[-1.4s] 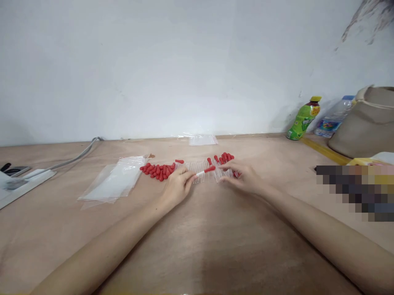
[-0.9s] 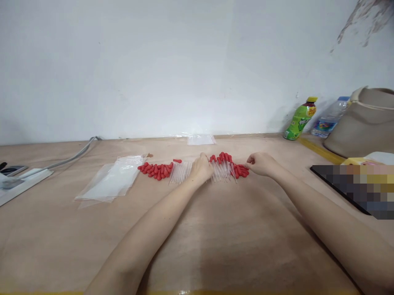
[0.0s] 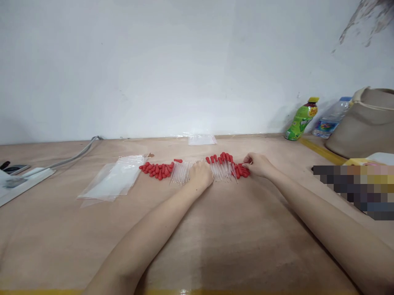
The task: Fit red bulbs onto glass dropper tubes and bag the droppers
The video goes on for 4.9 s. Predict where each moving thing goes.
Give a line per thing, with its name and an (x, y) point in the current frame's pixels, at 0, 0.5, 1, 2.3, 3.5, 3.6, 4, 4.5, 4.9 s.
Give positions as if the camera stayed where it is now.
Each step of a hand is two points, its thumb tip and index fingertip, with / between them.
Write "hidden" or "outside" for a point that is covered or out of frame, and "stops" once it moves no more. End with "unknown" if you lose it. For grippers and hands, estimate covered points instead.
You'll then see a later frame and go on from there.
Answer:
red rubber bulb: (245, 161) (239, 151) (213, 178) (215, 190) (216, 191) (216, 191) (215, 190) (215, 186) (215, 181)
clear glass dropper tube: hidden (199, 164) (201, 178) (204, 188) (203, 189) (203, 189) (203, 190) (203, 188) (203, 185)
left hand: (208, 172)/(207, 172) (199, 168)/(197, 174) (189, 185)/(198, 178) (193, 191)/(204, 185) (193, 191)/(202, 188) (193, 192)/(202, 188) (195, 192)/(203, 188) (196, 192)/(202, 186) (197, 192)/(202, 184)
right hand: (244, 165)/(245, 164) (240, 153)/(236, 151) (216, 180)/(211, 180) (212, 192)/(211, 192) (211, 194)/(212, 193) (210, 194)/(212, 193) (208, 195)/(209, 192) (212, 191)/(211, 188) (212, 184)/(209, 181)

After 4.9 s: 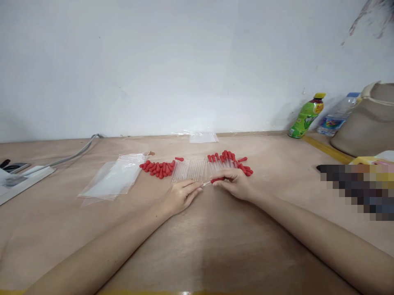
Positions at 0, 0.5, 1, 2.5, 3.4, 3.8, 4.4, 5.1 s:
red rubber bulb: (217, 179) (223, 145) (216, 155) hidden hidden hidden hidden hidden
clear glass dropper tube: (206, 184) (221, 158) (218, 167) hidden hidden hidden hidden hidden
red rubber bulb: (243, 160) (243, 160) (243, 160) (220, 183) (218, 186) stops
left hand: (199, 191)/(204, 183) (198, 188)/(202, 183) (197, 187)/(199, 185) (196, 189)/(195, 188) (199, 188)/(200, 191) (198, 190)/(201, 195) (199, 188)/(203, 188) (200, 192)/(204, 189)
right hand: (214, 183)/(211, 180) (220, 144)/(221, 145) (239, 151)/(237, 151) (217, 186)/(216, 183) (217, 189)/(212, 188) (217, 192)/(212, 191) (217, 187)/(215, 186) (216, 191)/(214, 189)

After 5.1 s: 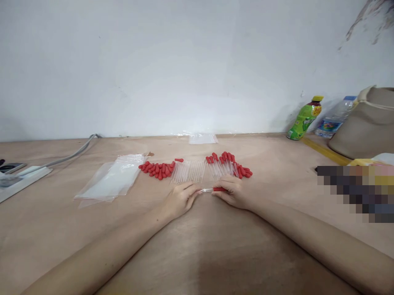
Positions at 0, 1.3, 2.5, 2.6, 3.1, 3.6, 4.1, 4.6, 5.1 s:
red rubber bulb: (219, 189) (207, 157) (208, 160) (208, 160) hidden hidden hidden hidden hidden
clear glass dropper tube: (206, 190) (209, 165) (210, 170) (210, 170) hidden hidden hidden hidden hidden
red rubber bulb: hidden (247, 163) (224, 177) (220, 181) (217, 186) (218, 188) (219, 185) (217, 190) (216, 191)
clear glass dropper tube: hidden hidden (201, 176) (199, 182) (204, 186) (207, 188) (207, 185) (205, 190) (205, 191)
left hand: (200, 193)/(204, 191) (211, 162)/(208, 159) (194, 181)/(194, 182) (189, 185)/(192, 185) (193, 189)/(200, 185) (191, 192)/(205, 186) (192, 192)/(205, 185) (197, 193)/(204, 188) (198, 195)/(205, 190)
right hand: (215, 193)/(213, 191) (237, 166)/(246, 169) (221, 180)/(221, 179) (218, 184)/(215, 182) (217, 188)/(211, 184) (218, 189)/(212, 188) (217, 188)/(213, 185) (215, 193)/(212, 190) (213, 194)/(209, 191)

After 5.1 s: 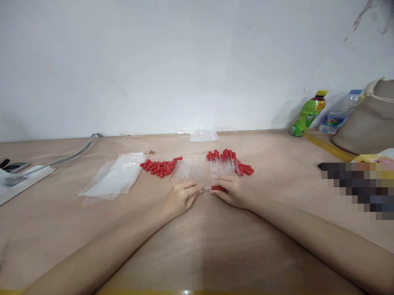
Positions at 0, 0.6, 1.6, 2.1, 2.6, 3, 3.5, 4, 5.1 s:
red rubber bulb: (217, 188) (205, 156) stops
clear glass dropper tube: (206, 188) (199, 167) (209, 168) (209, 168) (209, 168) (209, 168) hidden hidden hidden
red rubber bulb: hidden hidden hidden (252, 157) (249, 153) (221, 175) (216, 183) (216, 187) (218, 184)
clear glass dropper tube: hidden hidden hidden hidden hidden (201, 181) (205, 184) stops
left hand: (199, 192)/(206, 187) (198, 169)/(198, 174) (202, 161)/(201, 162) (203, 167)/(202, 167) (205, 164)/(202, 168) (192, 181)/(198, 179) (195, 188)/(202, 183) (195, 189)/(206, 185) (198, 190)/(206, 186)
right hand: (214, 192)/(210, 189) (236, 157)/(235, 155) (243, 164)/(251, 170) (244, 160)/(249, 165) (245, 154)/(243, 156) (222, 177)/(218, 175) (218, 186)/(214, 186) stops

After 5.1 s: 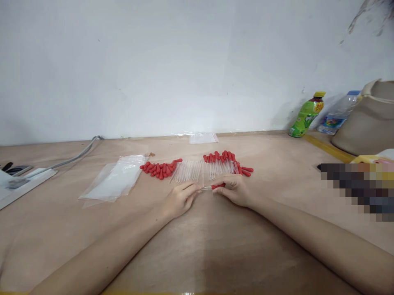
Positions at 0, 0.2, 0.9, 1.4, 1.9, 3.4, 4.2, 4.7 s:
red rubber bulb: (217, 186) (218, 189) (214, 190) (236, 152) (221, 147) (217, 154) hidden hidden
clear glass dropper tube: (206, 188) (206, 189) (203, 192) (224, 166) (219, 160) (219, 166) hidden hidden
red rubber bulb: hidden hidden hidden hidden hidden (241, 158) (225, 174) (223, 175)
left hand: (197, 192)/(205, 188) (198, 194)/(206, 189) (201, 194)/(206, 190) (200, 189)/(199, 173) (200, 190)/(202, 177) (201, 178)/(199, 175) (204, 167)/(197, 165) unknown
right hand: (215, 190)/(212, 188) (215, 191)/(210, 189) (210, 193)/(207, 192) (229, 158)/(229, 152) (217, 150)/(219, 148) (241, 156)/(241, 157) (226, 175)/(225, 175) (225, 178)/(218, 173)

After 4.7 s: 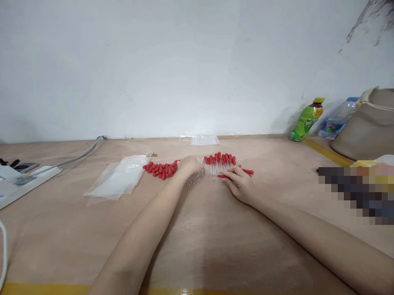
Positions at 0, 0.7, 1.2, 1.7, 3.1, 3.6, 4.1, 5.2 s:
red rubber bulb: (223, 176) (219, 183) (219, 187) (219, 188) (219, 181) (231, 143) (234, 160) (243, 152)
clear glass dropper tube: hidden (207, 182) (209, 186) (209, 188) (208, 184) (227, 158) (237, 172) (237, 163)
right hand: (226, 179)/(219, 174) (221, 185)/(213, 182) (219, 188)/(214, 186) (218, 191)/(214, 189) (215, 185)/(211, 181) (223, 143)/(226, 146) (236, 156)/(242, 159) (240, 145)/(240, 149)

